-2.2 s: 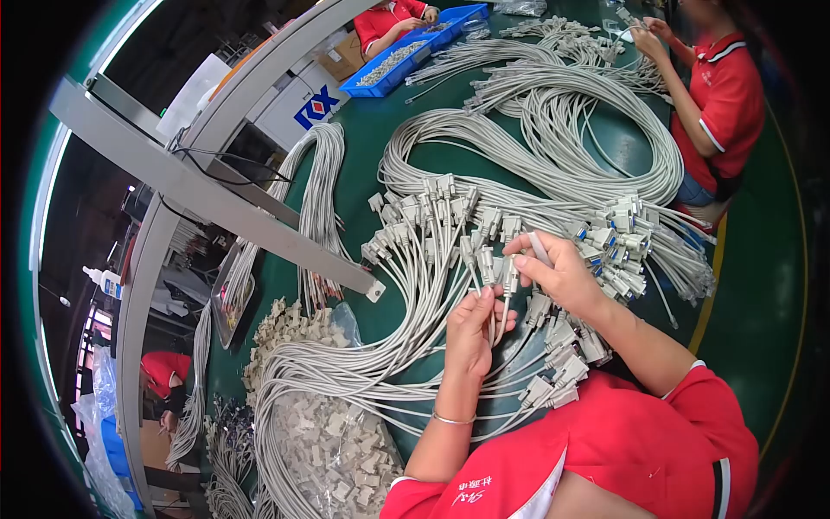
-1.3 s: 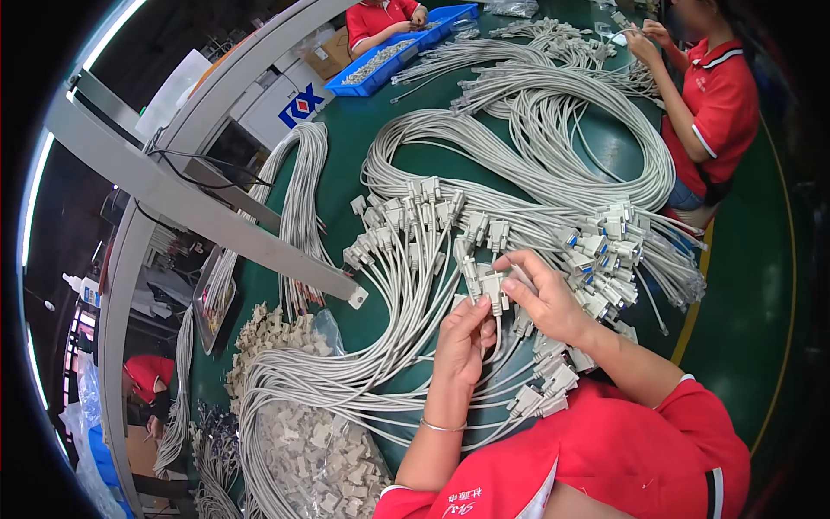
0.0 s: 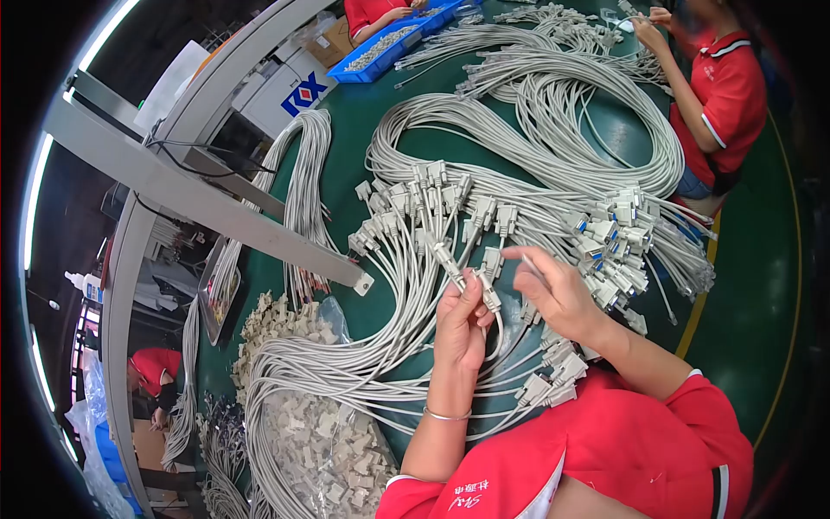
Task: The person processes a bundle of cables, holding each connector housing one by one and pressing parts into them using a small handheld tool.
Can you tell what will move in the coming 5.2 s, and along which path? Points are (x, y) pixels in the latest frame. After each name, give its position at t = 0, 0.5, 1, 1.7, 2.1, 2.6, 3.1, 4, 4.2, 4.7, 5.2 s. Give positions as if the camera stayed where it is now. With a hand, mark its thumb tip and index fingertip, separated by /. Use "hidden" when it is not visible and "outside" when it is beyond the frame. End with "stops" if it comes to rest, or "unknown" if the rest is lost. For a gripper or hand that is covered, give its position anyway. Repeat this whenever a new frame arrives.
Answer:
small white-handled blade tool: (532, 266) (508, 309) (513, 316) (572, 261) (558, 273) (519, 292) (518, 288) (518, 282) (517, 286) (557, 287) (564, 250)
grey cable with beige connector: (488, 292) (480, 296) (488, 299) (543, 279) (543, 302) hidden hidden hidden hidden hidden hidden
grey cable with beige connector: (447, 259) (435, 271) (445, 268) (522, 235) (519, 264) (498, 260) (501, 261) (499, 261) (497, 262) (519, 273) hidden
grey cable with beige connector: (428, 243) (418, 264) (427, 261) (509, 219) (497, 232) (475, 237) (478, 247) (478, 256) (475, 255) (480, 239) (531, 265)
left hand: (474, 279)/(475, 273) (461, 275)/(466, 282) (472, 280)/(477, 283) (534, 301)/(530, 301) (510, 297)/(508, 278) (489, 295)/(492, 277) (490, 298)/(493, 279) (487, 299)/(490, 282) (487, 299)/(490, 281) (511, 302)/(508, 279) (524, 281)/(522, 263)
right hand: (513, 283)/(511, 255) (515, 314)/(506, 298) (520, 322)/(515, 307) (563, 264)/(556, 237) (562, 281)/(554, 259) (529, 302)/(523, 286) (523, 298)/(520, 284) (523, 294)/(526, 282) (525, 294)/(522, 283) (537, 295)/(536, 260) (546, 261)/(534, 246)

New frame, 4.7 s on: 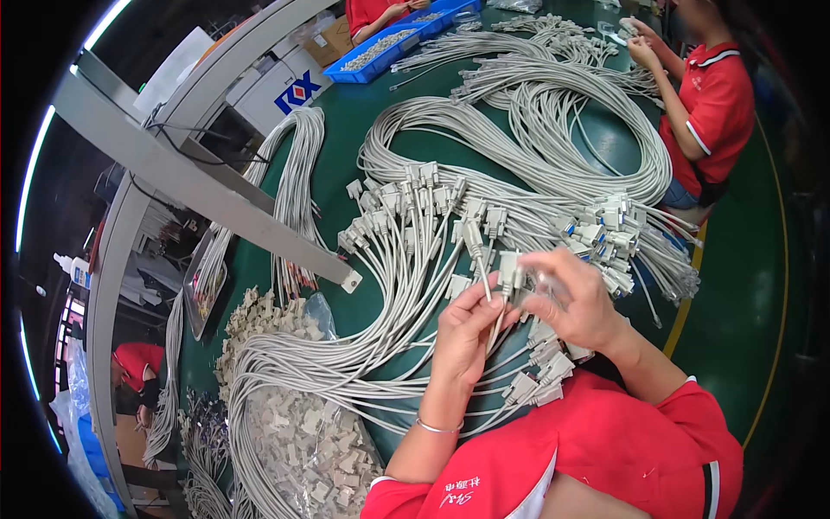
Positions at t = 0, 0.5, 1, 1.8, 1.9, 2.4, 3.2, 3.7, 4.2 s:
small white-handled blade tool: (547, 284) (554, 250) (521, 284) (520, 285) (520, 283) (569, 269) (580, 247) (577, 250) (594, 245)
grey cable with beige connector: (472, 237) (526, 262) (493, 258) (499, 262) (500, 262) (487, 270) (544, 252) (545, 243) (545, 244)
left hand: (501, 300)/(498, 277) (514, 280)/(512, 263) (481, 273)/(494, 264) (481, 276)/(500, 267) (483, 277)/(501, 267) (494, 273)/(508, 269) (469, 289)/(456, 274) (452, 278)/(447, 276) (456, 299)/(442, 284)
right hand: (528, 291)/(527, 257) (536, 260)/(524, 246) (525, 288)/(528, 279) (522, 290)/(527, 283) (522, 288)/(527, 281) (557, 277)/(549, 247) (559, 261)/(552, 239) (557, 256)/(550, 233) (567, 243)/(565, 226)

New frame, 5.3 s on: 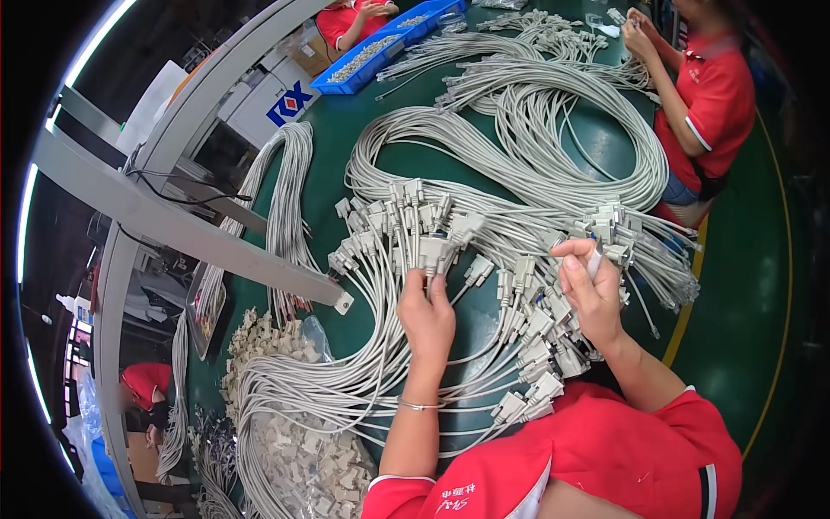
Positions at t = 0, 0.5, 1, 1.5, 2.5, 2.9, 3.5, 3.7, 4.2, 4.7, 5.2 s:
small white-handled blade tool: (594, 263) (589, 266) (526, 304) (543, 294) (470, 300) (473, 296) (490, 296) (493, 287) (487, 299) (474, 329) (476, 331)
grey cable with beige connector: (434, 253) (477, 281) (506, 318) (527, 335) (452, 287) (457, 286) (453, 290) (464, 304) (457, 313) (446, 314) (451, 319)
grey cable with beige connector: (460, 230) (476, 248) (488, 317) (520, 341) (426, 313) (416, 313) (420, 314) (419, 314) (417, 310) (410, 311) (417, 311)
grey cable with beige connector: hidden (458, 230) hidden hidden (411, 301) (399, 303) (401, 305) (399, 294) (395, 300) (390, 303) (400, 300)
left hand: (437, 278)/(434, 279) (465, 295)/(458, 296) (508, 339)/(512, 331) (525, 354)/(522, 340) (443, 305)/(450, 305) (437, 304)/(444, 296) (443, 305)/(449, 306) (444, 310)/(457, 299) (434, 304)/(437, 302) (423, 303)/(430, 305) (430, 304)/(438, 307)
right hand: (571, 257)/(557, 251) (565, 262)/(552, 259) (516, 300)/(511, 281) (515, 293)/(509, 281) (474, 308)/(470, 292) (478, 302)/(475, 294) (472, 303)/(475, 283) (474, 299)/(473, 307) (483, 309)/(477, 307) (478, 332)/(476, 324) (480, 335)/(479, 327)

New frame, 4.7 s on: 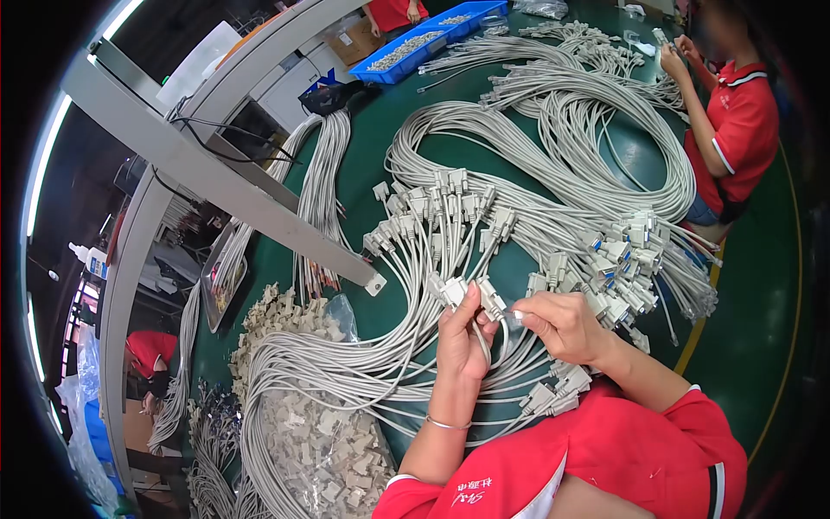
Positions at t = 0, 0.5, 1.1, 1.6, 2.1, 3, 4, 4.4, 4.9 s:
small white-handled blade tool: (519, 314) (520, 316) (537, 292) (505, 315) (528, 306) (551, 263) (514, 316) stops
grey cable with beige connector: (455, 292) (463, 292) (480, 291) (475, 297) (500, 297) hidden hidden hidden hidden
grey cable with beige connector: (436, 283) (447, 281) (443, 284) (443, 286) (456, 279) (514, 281) (488, 300) (490, 302) (495, 304)
left hand: (469, 285)/(475, 288) (477, 287)/(483, 291) (456, 283)/(486, 274) (456, 287)/(481, 281) (479, 288)/(500, 284) (500, 290)/(500, 272) (463, 283)/(478, 279) (466, 284)/(480, 277) (473, 284)/(487, 280)
right hand: (524, 317)/(521, 310) (524, 320)/(523, 313) (536, 298)/(532, 295) (510, 321)/(513, 313) (521, 314)/(521, 299) (528, 269)/(520, 268) (521, 320)/(517, 307) stops

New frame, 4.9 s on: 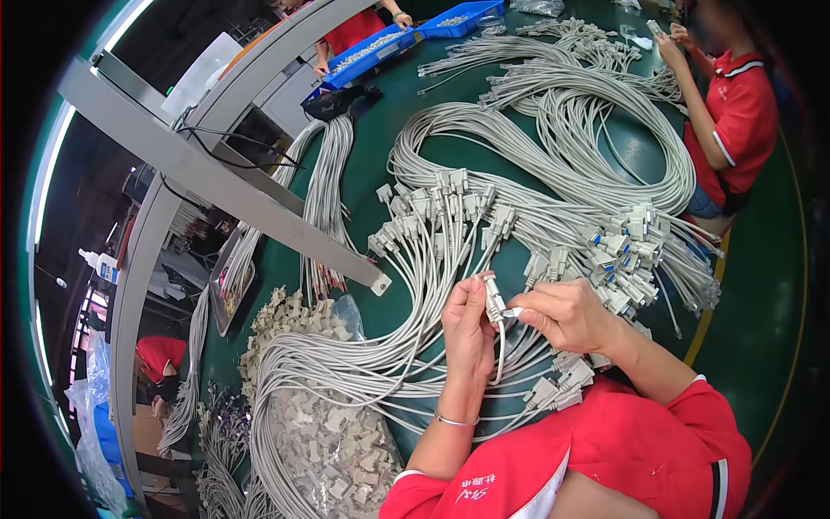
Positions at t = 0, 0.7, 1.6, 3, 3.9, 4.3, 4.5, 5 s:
small white-handled blade tool: (515, 311) (529, 318) (579, 271) (560, 253) (520, 307) stops
grey cable with beige connector: (494, 298) (503, 298) (541, 267) hidden hidden hidden hidden hidden
grey cable with beige connector: hidden hidden hidden (529, 271) (490, 283) (490, 285) (492, 285) (499, 285)
grey cable with beige connector: hidden hidden hidden (510, 247) (462, 248) (463, 249) (464, 249) (473, 247)
grey cable with beige connector: hidden hidden hidden (491, 242) (451, 254) (451, 256) (453, 256) (460, 254)
left hand: (473, 280)/(487, 276) (490, 282)/(502, 276) (494, 264)/(483, 255) (507, 278)/(516, 280) (470, 272)/(482, 273) (468, 272)/(484, 277) (468, 272)/(484, 276) (476, 273)/(493, 272)
right hand: (521, 315)/(522, 306) (536, 321)/(533, 311) (569, 274)/(574, 272) (542, 260)/(534, 253) (527, 310)/(519, 291) (523, 307)/(519, 295) (524, 306)/(522, 294) (533, 302)/(529, 290)

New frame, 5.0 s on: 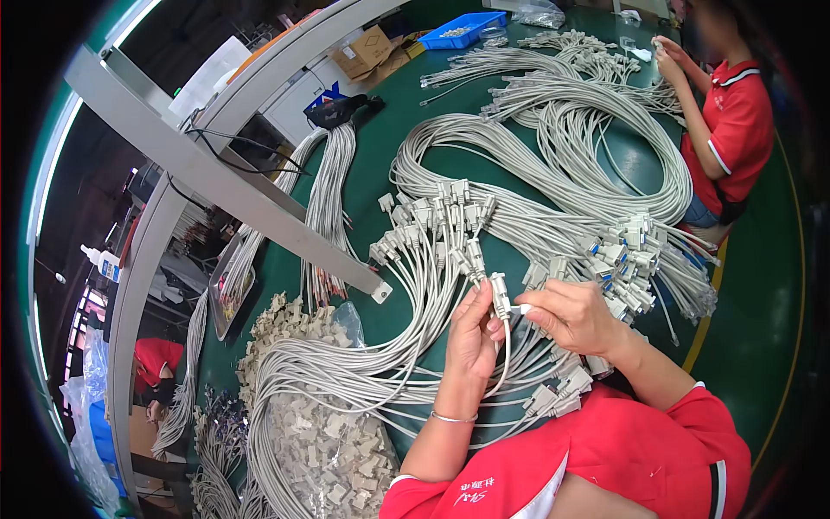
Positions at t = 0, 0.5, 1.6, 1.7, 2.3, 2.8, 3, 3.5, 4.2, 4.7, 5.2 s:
small white-handled blade tool: (523, 309) (559, 253) (551, 274) (540, 280) (527, 305) (609, 256) (624, 237) (541, 279) (535, 282) (532, 280) (547, 292)
grey cable with beige connector: (499, 293) (546, 286) hidden hidden hidden hidden hidden hidden hidden hidden hidden
grey cable with beige connector: (475, 256) (529, 262) (516, 289) (503, 285) (497, 285) (534, 273) (519, 264) (519, 264) (519, 264) (519, 264) hidden
grey cable with beige connector: (462, 262) (509, 261) (493, 256) (479, 257) (471, 262) (469, 255) (489, 256) (498, 256) (494, 258) (503, 259) (517, 264)
left hand: (478, 281)/(494, 280) (526, 296)/(526, 299) (504, 284)/(513, 283) (488, 282)/(500, 282) (481, 282)/(498, 282) (478, 280)/(495, 273) (500, 288)/(508, 280) (502, 291)/(507, 283) (498, 291)/(506, 284) (498, 295)/(503, 277) (511, 295)/(515, 282)
right hand: (533, 309)/(529, 298) (545, 261)/(535, 244) (534, 279)/(522, 268) (537, 288)/(538, 267) (530, 311)/(537, 300) (619, 249)/(604, 257) (631, 241)/(612, 241) (542, 286)/(544, 272) (538, 289)/(541, 277) (534, 288)/(537, 275) (549, 300)/(549, 285)

